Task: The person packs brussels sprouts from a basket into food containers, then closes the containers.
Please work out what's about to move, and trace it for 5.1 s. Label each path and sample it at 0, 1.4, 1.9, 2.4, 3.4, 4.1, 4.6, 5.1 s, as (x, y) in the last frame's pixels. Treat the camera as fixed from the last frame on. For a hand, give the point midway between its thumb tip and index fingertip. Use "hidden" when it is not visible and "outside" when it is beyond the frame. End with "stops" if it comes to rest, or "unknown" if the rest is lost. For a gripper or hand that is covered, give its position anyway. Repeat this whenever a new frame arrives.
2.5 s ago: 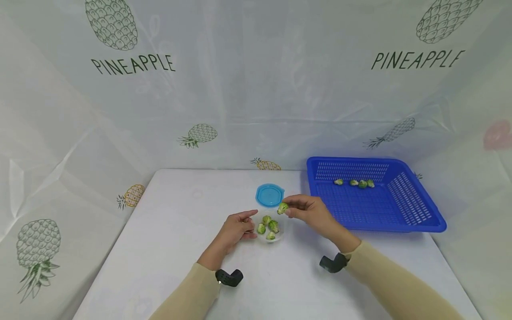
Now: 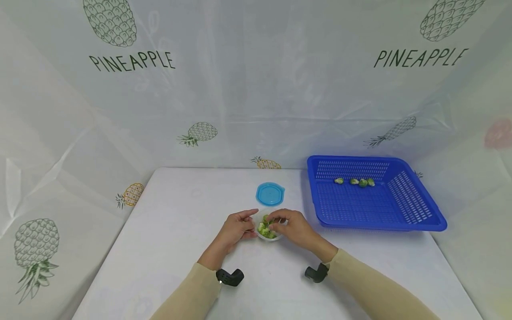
right hand: (269, 226) (295, 197) (319, 172) (333, 160) (342, 176) (344, 181) (340, 185) (338, 183)

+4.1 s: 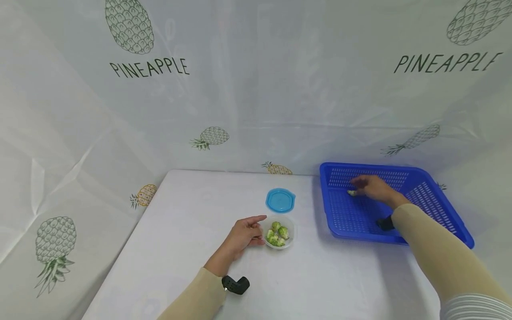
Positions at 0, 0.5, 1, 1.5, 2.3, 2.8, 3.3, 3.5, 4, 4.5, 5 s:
pale green brussels sprout: (352, 193) (350, 192) (348, 190) (344, 187) (347, 181) (346, 179) (341, 181) (338, 182) (328, 187) (318, 193) (301, 209)
right hand: (358, 189) (354, 193) (352, 191) (347, 189) (349, 179) (349, 176) (344, 179) (342, 181) (333, 186) (321, 194) (305, 210)

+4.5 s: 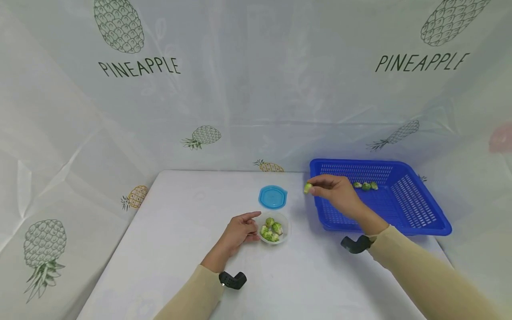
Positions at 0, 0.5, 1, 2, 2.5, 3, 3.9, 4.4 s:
pale green brussels sprout: (308, 188) (292, 203) (283, 219) (282, 228) (282, 231) stops
right hand: (311, 188) (296, 205) (284, 221) (284, 230) (284, 230) (284, 229) (287, 222) (311, 192)

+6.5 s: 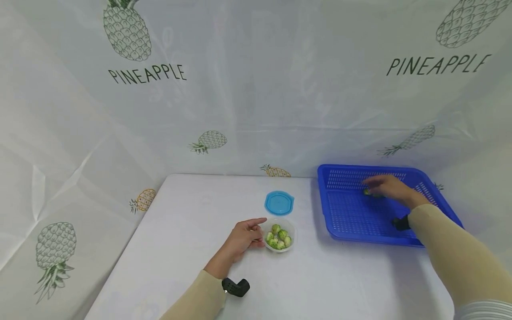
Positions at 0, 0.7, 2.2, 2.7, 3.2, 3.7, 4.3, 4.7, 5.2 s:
green brussels sprout: (367, 192) (368, 192) (344, 200) (341, 192) (342, 192) (342, 186) (343, 184) (341, 183) (336, 184)
right hand: (371, 189) (373, 193) (344, 202) (343, 193) (343, 190) (345, 185) (347, 182) (346, 181) (341, 182)

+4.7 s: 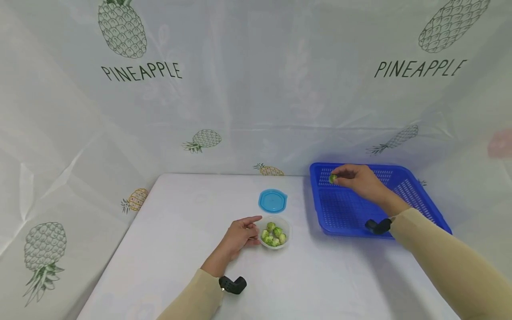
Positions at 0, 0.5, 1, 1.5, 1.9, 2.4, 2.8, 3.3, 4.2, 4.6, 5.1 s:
green brussels sprout: (333, 179) (329, 179) (321, 183) (313, 188) (306, 191) (294, 196) (285, 202) (275, 213) (272, 226) (272, 229) (272, 230)
right hand: (336, 178) (332, 179) (325, 183) (316, 188) (309, 191) (297, 198) (287, 204) (277, 216) (273, 227) stops

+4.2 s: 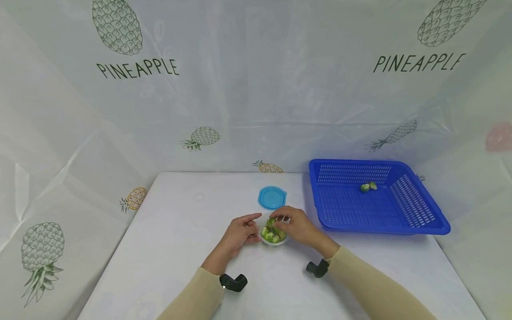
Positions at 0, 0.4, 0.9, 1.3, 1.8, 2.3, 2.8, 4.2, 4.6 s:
right hand: (273, 224) (272, 226) (274, 222) (274, 220) (276, 215) (297, 195) (321, 176) (375, 180) (369, 185)

